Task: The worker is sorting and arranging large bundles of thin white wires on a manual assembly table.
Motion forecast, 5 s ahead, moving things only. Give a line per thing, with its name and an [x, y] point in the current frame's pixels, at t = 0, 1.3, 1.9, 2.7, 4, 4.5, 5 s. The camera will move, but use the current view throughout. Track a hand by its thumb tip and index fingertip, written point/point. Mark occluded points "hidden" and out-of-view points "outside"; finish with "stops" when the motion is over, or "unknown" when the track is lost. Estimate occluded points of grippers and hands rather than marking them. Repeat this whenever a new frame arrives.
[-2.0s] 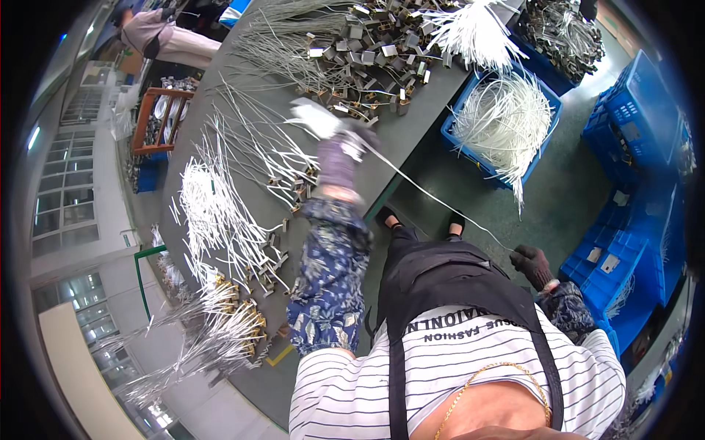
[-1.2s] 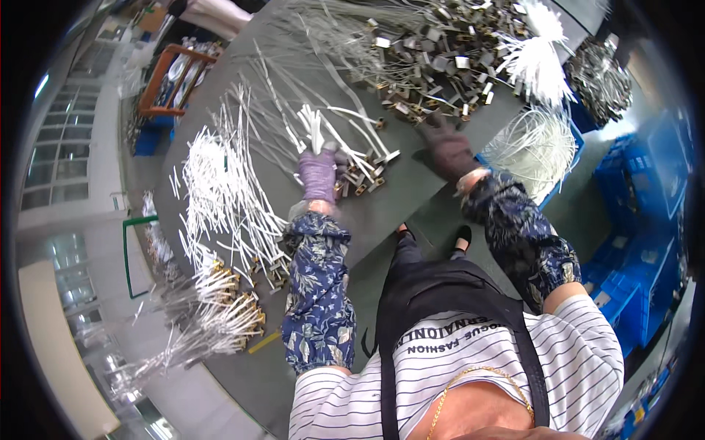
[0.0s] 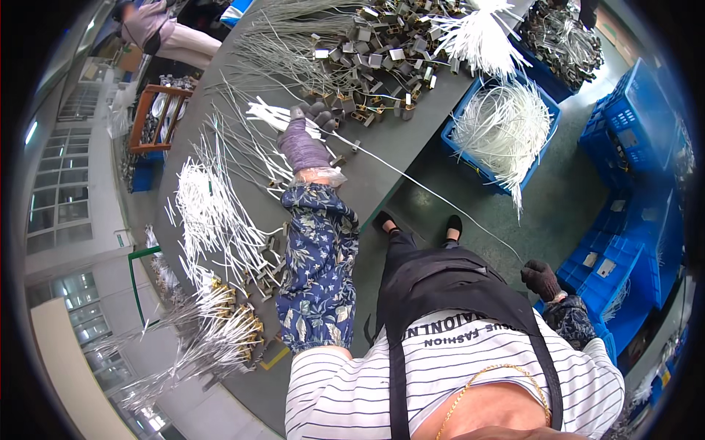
handful of short white sleeves: [278, 118] [275, 159] [293, 170] [298, 170] [324, 141] [320, 149] [286, 158]
wire with carbon brush: [424, 190] [293, 123] [293, 123] [293, 123] hidden hidden hidden
wire with carbon brush: hidden [421, 178] [408, 185] [354, 179] hidden hidden hidden
wire with carbon brush: hidden hidden hidden hidden [434, 208] [436, 250] [410, 226]
left hand: [297, 108]/[308, 107] [294, 145]/[305, 142] [309, 156]/[321, 148] [331, 166]/[334, 162] [344, 131]/[354, 131] [336, 137]/[349, 138] [306, 148]/[317, 145]
right hand: [524, 272]/[525, 277] [501, 276]/[503, 272] [492, 269]/[491, 266] [419, 219]/[419, 202] [521, 287]/[522, 288] [513, 273]/[515, 275] [516, 265]/[520, 267]

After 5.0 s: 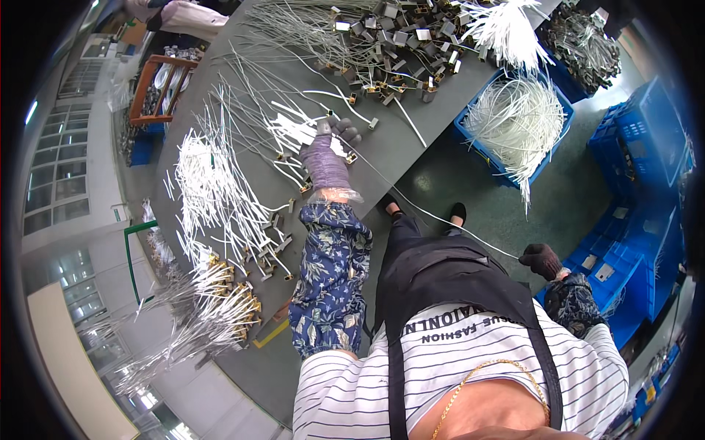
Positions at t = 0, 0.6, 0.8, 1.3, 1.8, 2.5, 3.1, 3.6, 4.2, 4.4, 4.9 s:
handful of short white sleeves: [297, 132] [290, 139] [346, 151] [385, 160] [311, 144] [282, 133] [272, 132] [210, 110] [368, 139] [325, 134] [345, 133]
wire with carbon brush: [423, 211] [422, 233] [426, 228] [364, 132] [290, 129] hidden hidden hidden hidden hidden hidden
bundle of sleeved brush wires: [275, 130] [275, 130] [275, 130] [275, 130] [275, 130] [273, 117] [275, 112] [233, 109] stops
single white sleeve: [412, 122] [412, 122] [412, 122] [412, 122] [412, 122] [412, 122] [412, 122] [412, 122] [375, 144] hidden hidden
left hand: [320, 123]/[331, 121] [315, 130]/[328, 131] [366, 153]/[375, 155] [398, 161]/[407, 162] [330, 151]/[331, 155] [292, 138]/[298, 142] [278, 132]/[289, 140] [221, 107]/[223, 113] [378, 150]/[381, 157] [344, 141]/[351, 150] [367, 135]/[377, 140]
right hand: [522, 260]/[525, 262] [529, 267]/[531, 270] [531, 270]/[532, 273] [466, 220]/[470, 226] [350, 165]/[351, 155] [306, 125]/[317, 110] [288, 142]/[292, 138] [262, 111]/[263, 100] [394, 158]/[397, 152] [366, 148]/[371, 133] [430, 130]/[434, 131]

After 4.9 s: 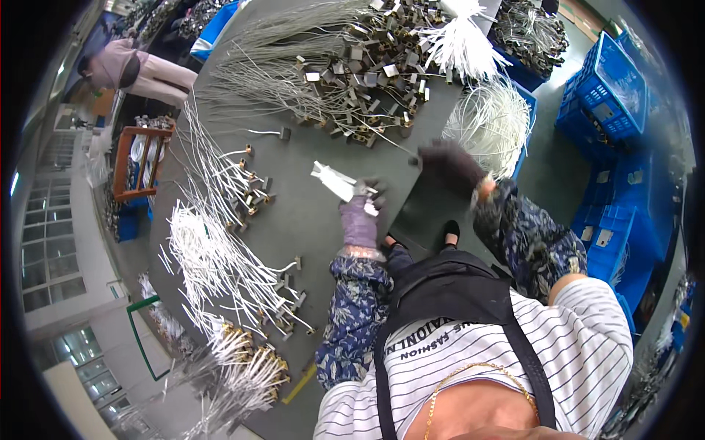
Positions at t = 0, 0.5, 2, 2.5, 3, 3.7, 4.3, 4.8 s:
handful of short white sleeves: [337, 183] [335, 165] [327, 199] [355, 157] [391, 159] [301, 173] [320, 193] [313, 187]
wire with carbon brush: [369, 130] [455, 210] [320, 178] stops
wire with carbon brush: hidden hidden [335, 123] [459, 209] [451, 195] [415, 210] [400, 204] [319, 154]
left hand: [359, 181]/[368, 183] [357, 155]/[365, 155] [348, 192]/[357, 191] [377, 153]/[383, 153] [422, 165]/[430, 173] [320, 163]/[329, 162] [349, 186]/[363, 191] [336, 194]/[338, 200]
right hand: [417, 163]/[421, 163] [532, 273]/[533, 276] [396, 143]/[396, 134] [539, 284]/[539, 281] [527, 262]/[528, 262] [523, 261]/[526, 259] [506, 251]/[507, 248] [373, 157]/[373, 124]

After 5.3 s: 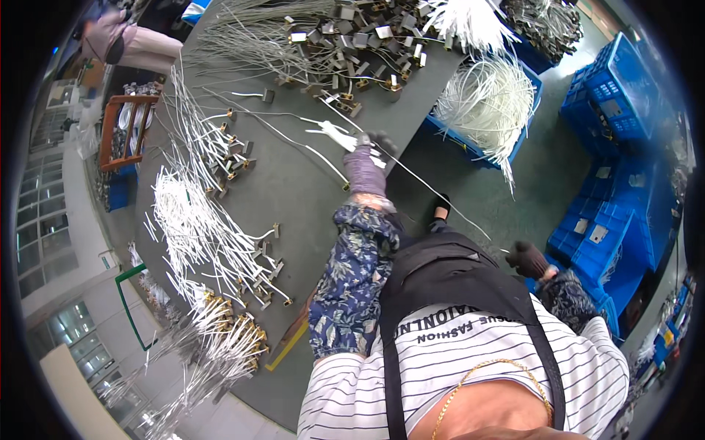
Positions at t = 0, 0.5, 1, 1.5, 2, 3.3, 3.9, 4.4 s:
handful of short white sleeves: [339, 136] [290, 118] [267, 148] [372, 152] [345, 153] [282, 136] [355, 160] [328, 152]
wire with carbon brush: [424, 184] [424, 195] [405, 197] [409, 182] [318, 142] hidden hidden hidden
wire with carbon brush: hidden hidden hidden hidden hidden [420, 193] [415, 185] [312, 143]
left hand: [363, 133]/[372, 133] [314, 114]/[324, 114] [288, 140]/[300, 135] [393, 169]/[400, 171] [364, 156]/[368, 164] [302, 120]/[315, 115] [396, 167]/[402, 167] [338, 161]/[339, 167]
right hand: [507, 258]/[513, 258] [516, 251]/[520, 252] [516, 253]/[521, 254] [502, 245]/[506, 247] [384, 189]/[384, 167] [520, 265]/[521, 260] [511, 255]/[515, 251] [381, 187]/[373, 167]

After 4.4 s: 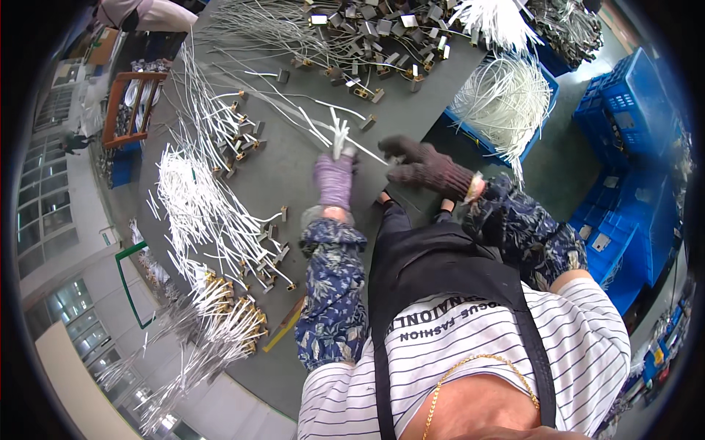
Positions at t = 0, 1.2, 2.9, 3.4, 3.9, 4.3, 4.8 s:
handful of short white sleeves: [339, 136] [279, 121] [257, 183] [322, 149] [299, 142] [308, 147] [401, 131]
wire with carbon brush: hidden [432, 180] [419, 211] [385, 168] [334, 120] hidden hidden
wire with carbon brush: hidden hidden hidden hidden hidden [355, 65] [430, 148]
left hand: [350, 146]/[350, 152] [304, 102]/[314, 99] [337, 189]/[334, 164] [392, 172]/[391, 174] [311, 152]/[321, 154] [333, 148]/[340, 149] [421, 137]/[429, 139]
right hand: [394, 176]/[386, 154] [523, 268]/[524, 259] [511, 252]/[512, 245] [453, 213]/[449, 201] [393, 183]/[391, 143] [417, 92]/[418, 82] [478, 227]/[480, 221]

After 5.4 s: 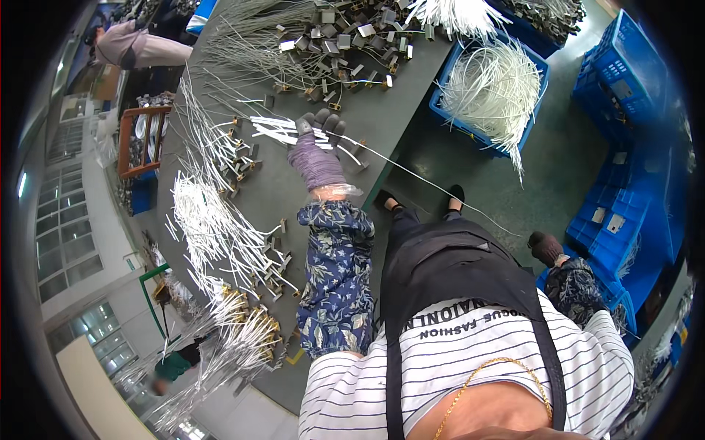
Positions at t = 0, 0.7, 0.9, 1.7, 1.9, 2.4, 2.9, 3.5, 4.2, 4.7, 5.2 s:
handful of short white sleeves: [278, 131] [337, 150] [281, 152] [291, 131] [261, 128] [333, 155] [286, 148] [375, 137] [280, 129] [321, 154] [280, 160]
wire with carbon brush: [424, 180] [326, 145] hidden hidden hidden hidden hidden hidden hidden hidden hidden
wire with carbon brush: hidden hidden hidden [419, 187] [414, 188] [380, 165] [304, 133] hidden hidden hidden hidden
wire with carbon brush: hidden hidden hidden hidden hidden hidden hidden [386, 121] [420, 180] [394, 170] [300, 140]
left hand: [304, 120]/[314, 117] [351, 152]/[353, 159] [300, 157]/[301, 166] [313, 125]/[321, 120] [283, 120]/[291, 117] [362, 152]/[376, 154] [307, 151]/[309, 159] [392, 136]/[402, 135] [300, 119]/[308, 114] [368, 155]/[378, 155] [298, 165]/[300, 168]
right hand: [535, 250]/[533, 244] [397, 185]/[398, 162] [370, 141]/[371, 106] [524, 249]/[529, 257] [524, 244]/[527, 251] [498, 226]/[501, 233] [365, 157]/[365, 125] [438, 185]/[447, 184] [525, 258]/[528, 257] [496, 232]/[501, 230] [339, 140]/[343, 111]

